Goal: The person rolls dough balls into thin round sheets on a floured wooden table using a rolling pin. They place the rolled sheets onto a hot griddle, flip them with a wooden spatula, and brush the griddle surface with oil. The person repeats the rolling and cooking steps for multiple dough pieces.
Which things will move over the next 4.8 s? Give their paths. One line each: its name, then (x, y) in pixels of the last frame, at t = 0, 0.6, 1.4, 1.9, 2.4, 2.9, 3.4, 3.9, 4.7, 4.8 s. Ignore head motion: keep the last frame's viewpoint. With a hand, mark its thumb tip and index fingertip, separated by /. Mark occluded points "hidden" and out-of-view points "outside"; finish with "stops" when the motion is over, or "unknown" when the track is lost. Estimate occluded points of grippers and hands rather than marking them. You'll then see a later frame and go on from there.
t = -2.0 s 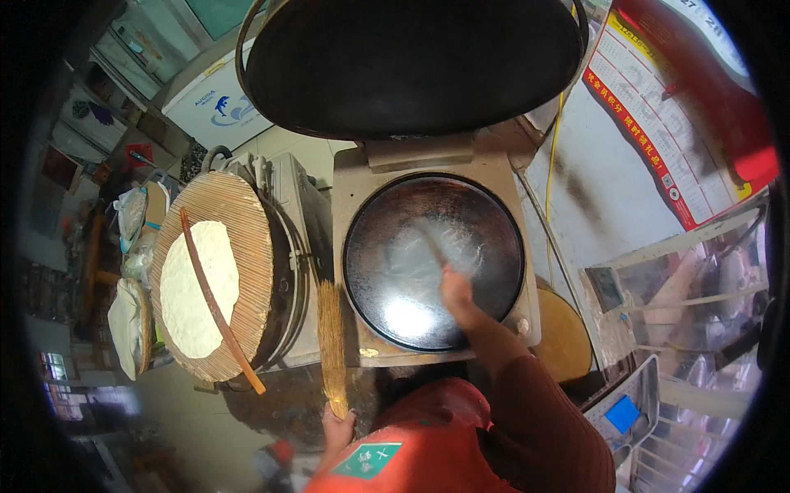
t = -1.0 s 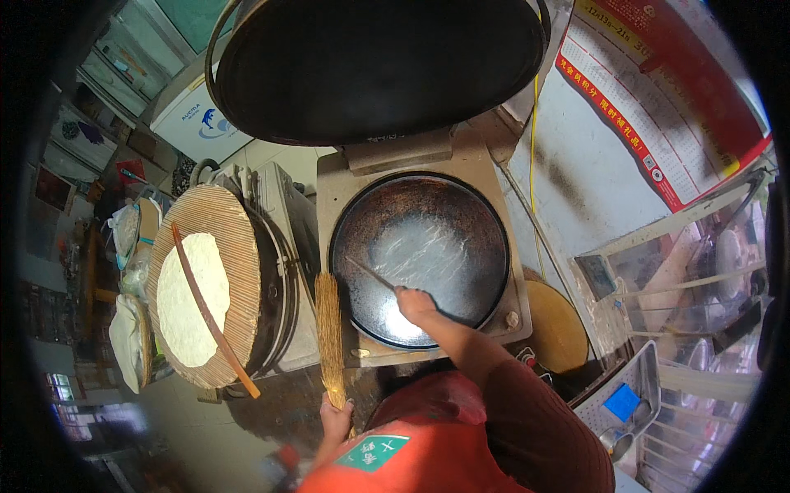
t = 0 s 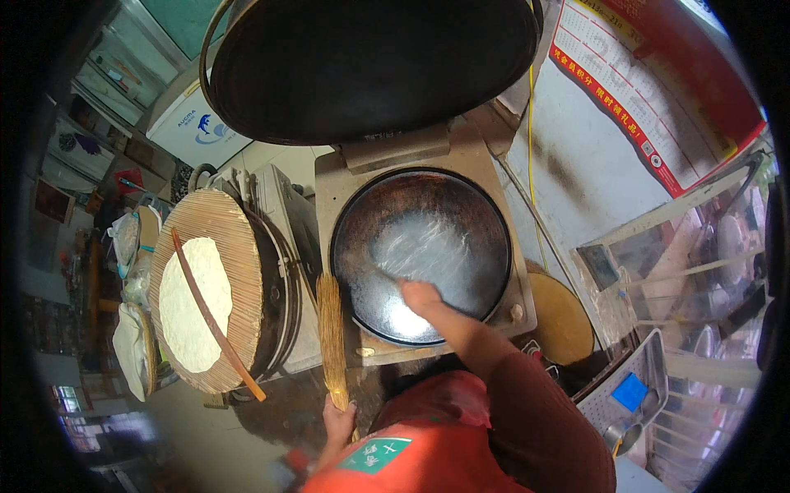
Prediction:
metal cleaver: (383, 274) (438, 236) (406, 292) (393, 273) (424, 236) (425, 199) (427, 197) (396, 207) (403, 278) (411, 249)
right hand: (409, 283)/(411, 281) (448, 266)/(449, 269) (439, 304)/(439, 302) (415, 280)/(414, 281) (431, 254)/(431, 251) (433, 236)/(436, 232) (432, 230)/(435, 227) (413, 237)/(415, 235) (438, 286)/(434, 281) (440, 273)/(437, 266)

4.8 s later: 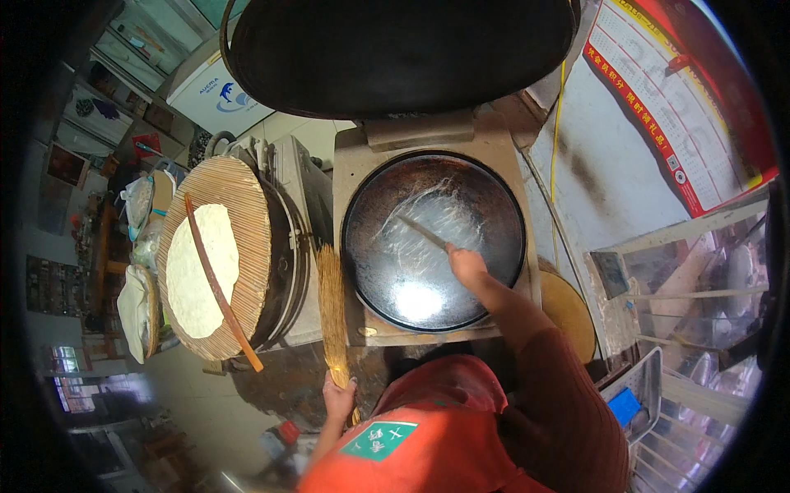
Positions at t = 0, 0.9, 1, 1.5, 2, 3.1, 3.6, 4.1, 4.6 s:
metal cleaver: (425, 233) (413, 280) (384, 248) (426, 252) (489, 237) (446, 282) (444, 185) (469, 285) (474, 246)
straw brush: (333, 318) (321, 346) (324, 343) (330, 338) (338, 319) (321, 297) (341, 304) stops
left hand: (354, 381)/(342, 373) (354, 402)/(341, 395) (355, 401)/(342, 394) (358, 398)/(347, 390) (358, 384)/(348, 375) (322, 362)/(313, 349) (351, 371)/(342, 360) (364, 371)/(353, 361) (365, 371)/(353, 360)
right hand: (451, 260)/(449, 253) (441, 268)/(437, 268) (421, 249)/(415, 247) (465, 257)/(453, 252) (498, 273)/(500, 267) (455, 309)/(457, 304) (476, 184)/(464, 180) (507, 262)/(488, 259) (510, 254)/(501, 246)

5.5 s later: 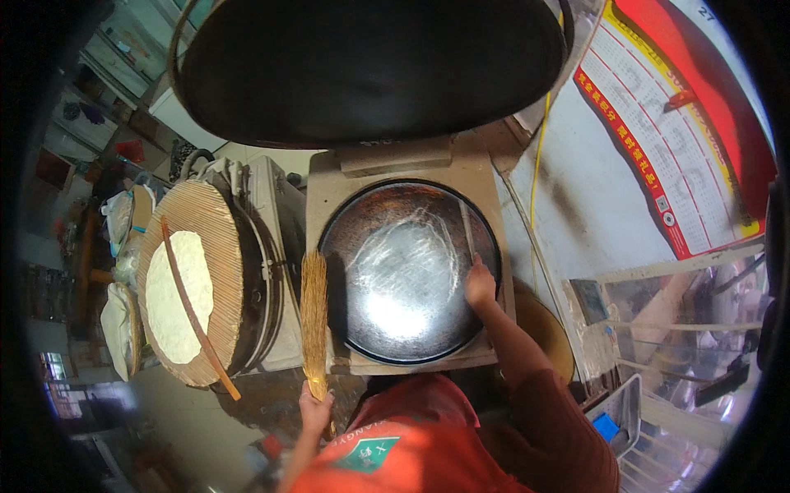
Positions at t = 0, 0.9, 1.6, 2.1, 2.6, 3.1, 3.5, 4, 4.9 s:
metal cleaver: (468, 232) (381, 226) (372, 300) (448, 320) (451, 336) (524, 325) (590, 373) hidden hidden
straw brush: (315, 328) (295, 353) (306, 352) (400, 343) (350, 306) (344, 285) (342, 317) (385, 315) (364, 331)
left hand: (331, 394)/(321, 385) (323, 412)/(310, 404) (332, 412)/(321, 406) (355, 385)/(345, 354) (348, 350)/(332, 318) (343, 339)/(326, 317) (338, 378)/(327, 369) (372, 387)/(359, 375) (400, 377)/(395, 367)
right hand: (469, 275)/(472, 260) (403, 258)/(405, 253) (401, 296)/(402, 291) (447, 337)/(449, 341) (452, 372)/(455, 371) (540, 357)/(542, 350) (581, 353)/(583, 349) (597, 365)/(597, 368) (441, 404)/(446, 366)

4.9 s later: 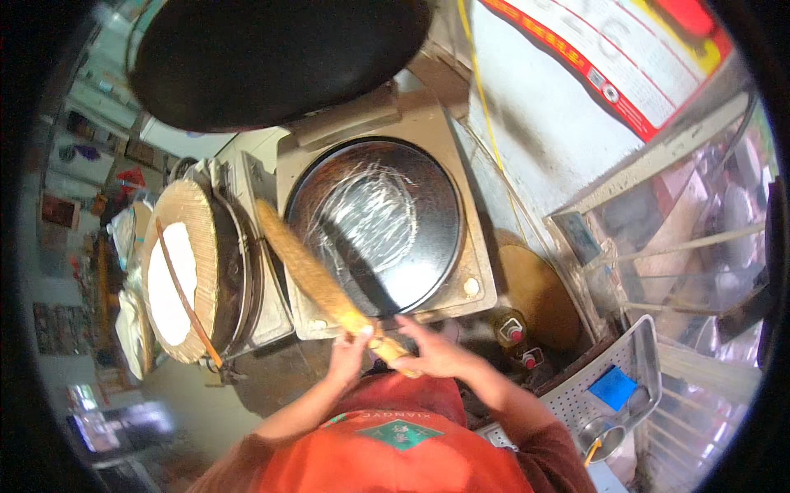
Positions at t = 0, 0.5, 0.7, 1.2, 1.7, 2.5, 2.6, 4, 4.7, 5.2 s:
straw brush: (321, 283) (458, 242) (317, 261) (411, 115) (393, 213) (359, 195) (347, 206) (314, 224) (347, 306) (442, 167)
left hand: (364, 331)/(362, 322) (302, 400)/(304, 404) (301, 415)/(302, 419) (326, 403)/(332, 406) (318, 396)/(324, 399) (299, 399)/(304, 401) (298, 400)/(303, 401) (306, 398)/(310, 401) (312, 394)/(315, 398) (306, 379)/(309, 382)
right hand: (407, 357)/(411, 317) (468, 277)/(486, 251) (350, 287)/(364, 256) (453, 165)/(463, 159) (441, 271)/(446, 244) (329, 232)/(344, 231) (326, 240)/(345, 236) (339, 257)/(346, 228) (418, 325)/(412, 299) (435, 233)/(455, 212)

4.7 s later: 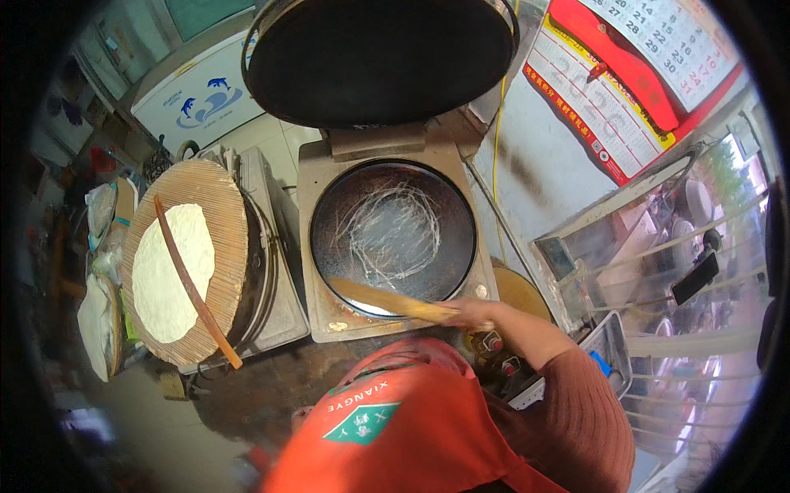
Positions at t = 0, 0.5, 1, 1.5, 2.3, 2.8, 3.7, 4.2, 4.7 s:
straw brush: (395, 302) (473, 195) (452, 211) (524, 307) outside stops
steel rolling pin: hidden hidden hidden hidden hidden hidden outside outside (337, 370)
thin round dough sheet: hidden hidden hidden hidden hidden hidden outside outside (314, 327)
left hand: (312, 405)/(315, 409) (311, 388)/(313, 391) (309, 370)/(308, 369) (323, 353)/(322, 355) (468, 424)/(466, 424) outside outside (299, 458)/(300, 453) (250, 396)/(260, 392)
right hand: (447, 322)/(436, 302) (457, 247)/(470, 232) (426, 257)/(445, 251) (484, 366)/(507, 360) outside (430, 492)/(437, 456) outside outside (323, 440)/(330, 439)

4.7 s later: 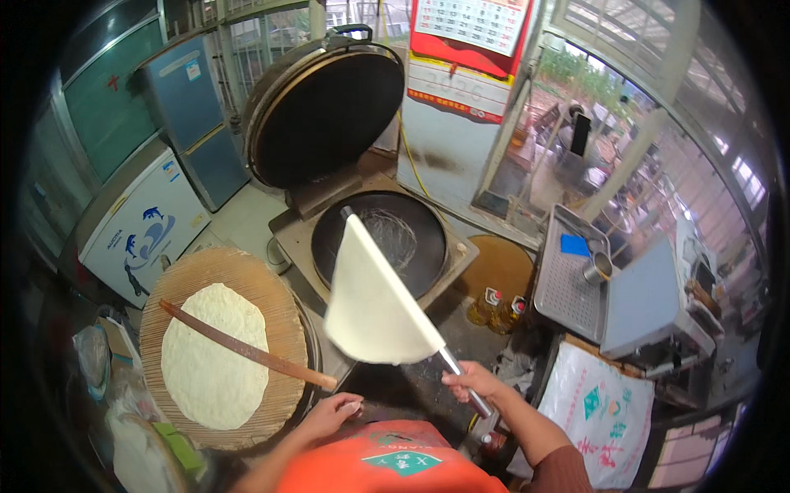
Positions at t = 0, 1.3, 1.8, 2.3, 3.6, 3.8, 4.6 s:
round griddle lid: (327, 115) (321, 116) (390, 132) (444, 257) hidden hidden hidden
steel rolling pin: (413, 311) (390, 269) (524, 438) outside outside stops
thin round dough sheet: (374, 302) (383, 243) (383, 243) hidden hidden hidden hidden
left hand: (356, 404)/(360, 402) (356, 21)/outside (400, 121)/(389, 107) (461, 300)/(460, 293) outside outside outside
right hand: (443, 380)/(448, 378) (432, 354)/(441, 354) (476, 467)/(475, 473) outside outside stops

